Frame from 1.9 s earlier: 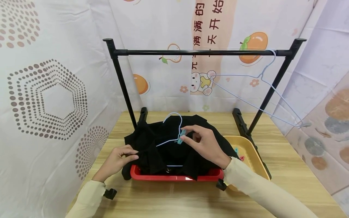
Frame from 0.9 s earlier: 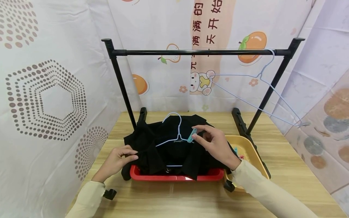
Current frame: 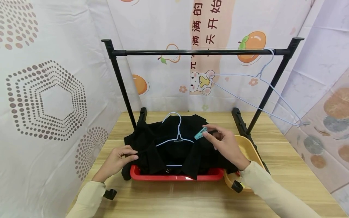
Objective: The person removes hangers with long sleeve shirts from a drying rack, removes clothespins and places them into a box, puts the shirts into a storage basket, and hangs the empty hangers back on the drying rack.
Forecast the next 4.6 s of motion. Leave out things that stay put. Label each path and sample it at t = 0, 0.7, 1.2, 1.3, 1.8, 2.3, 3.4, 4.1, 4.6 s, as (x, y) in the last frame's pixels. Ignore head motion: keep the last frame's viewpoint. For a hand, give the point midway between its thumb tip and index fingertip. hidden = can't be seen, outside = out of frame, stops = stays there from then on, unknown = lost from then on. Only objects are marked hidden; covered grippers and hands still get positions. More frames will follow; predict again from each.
teal clothespin: (201, 134) (207, 136) (213, 138) (215, 139) (219, 141) (224, 143) (232, 146) (240, 148) (242, 152)
right hand: (204, 132) (210, 134) (217, 137) (218, 137) (222, 139) (227, 141) (234, 145) (242, 147) (243, 150)

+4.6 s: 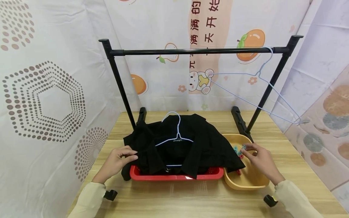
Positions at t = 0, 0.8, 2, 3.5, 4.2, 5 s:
light blue wire hanger: (178, 148) (178, 148) (178, 148) (179, 142) (165, 144) (159, 144)
left hand: (135, 158) (135, 158) (135, 158) (141, 148) (152, 140) (151, 141)
right hand: (243, 149) (242, 161) (233, 153) (224, 151) (213, 148) (208, 149)

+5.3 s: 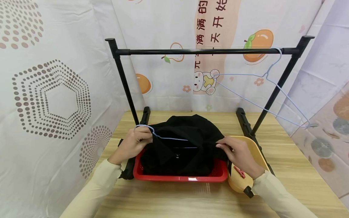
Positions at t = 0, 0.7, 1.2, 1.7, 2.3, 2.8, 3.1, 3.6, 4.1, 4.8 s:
right hand: (217, 148) (219, 143) (218, 140) (215, 139) (216, 136) (216, 141) (218, 138) unknown

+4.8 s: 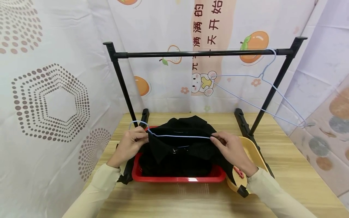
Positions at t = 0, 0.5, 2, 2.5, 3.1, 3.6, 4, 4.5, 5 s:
light blue wire hanger: (156, 142) (156, 142) (157, 142) (157, 143) (158, 144) (158, 145) (162, 144) (170, 142) (179, 140)
right hand: (210, 139) (210, 142) (202, 147) (204, 143) (201, 144) (203, 146) (208, 146) (216, 144) (223, 142)

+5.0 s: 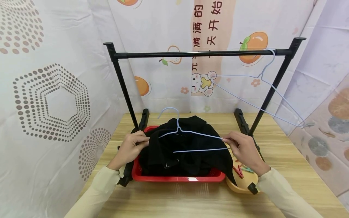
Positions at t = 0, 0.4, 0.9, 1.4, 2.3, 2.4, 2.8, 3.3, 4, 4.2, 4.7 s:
light blue wire hanger: (179, 140) (183, 139) (189, 138) (194, 137) (198, 137) (198, 137) (203, 136) (205, 135) (206, 133) (206, 133) (207, 130)
left hand: (149, 143) (147, 144) (146, 145) (144, 145) (144, 146) (144, 146) (143, 146) (142, 147) (142, 151) (142, 153) (142, 154)
right hand: (223, 142) (227, 141) (231, 141) (235, 141) (240, 142) (240, 142) (243, 142) (245, 141) (247, 138) stops

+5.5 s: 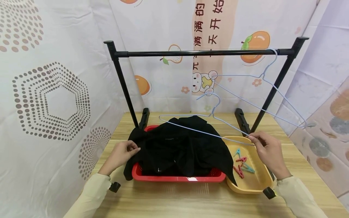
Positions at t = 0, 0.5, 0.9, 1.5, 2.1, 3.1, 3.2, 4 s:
light blue wire hanger: (209, 125) (211, 125) (212, 125) (219, 124) (232, 123) (254, 106) (255, 103) (257, 91)
right hand: (250, 138) (252, 138) (254, 138) (260, 138) (275, 141) (298, 131) (298, 129) (294, 112)

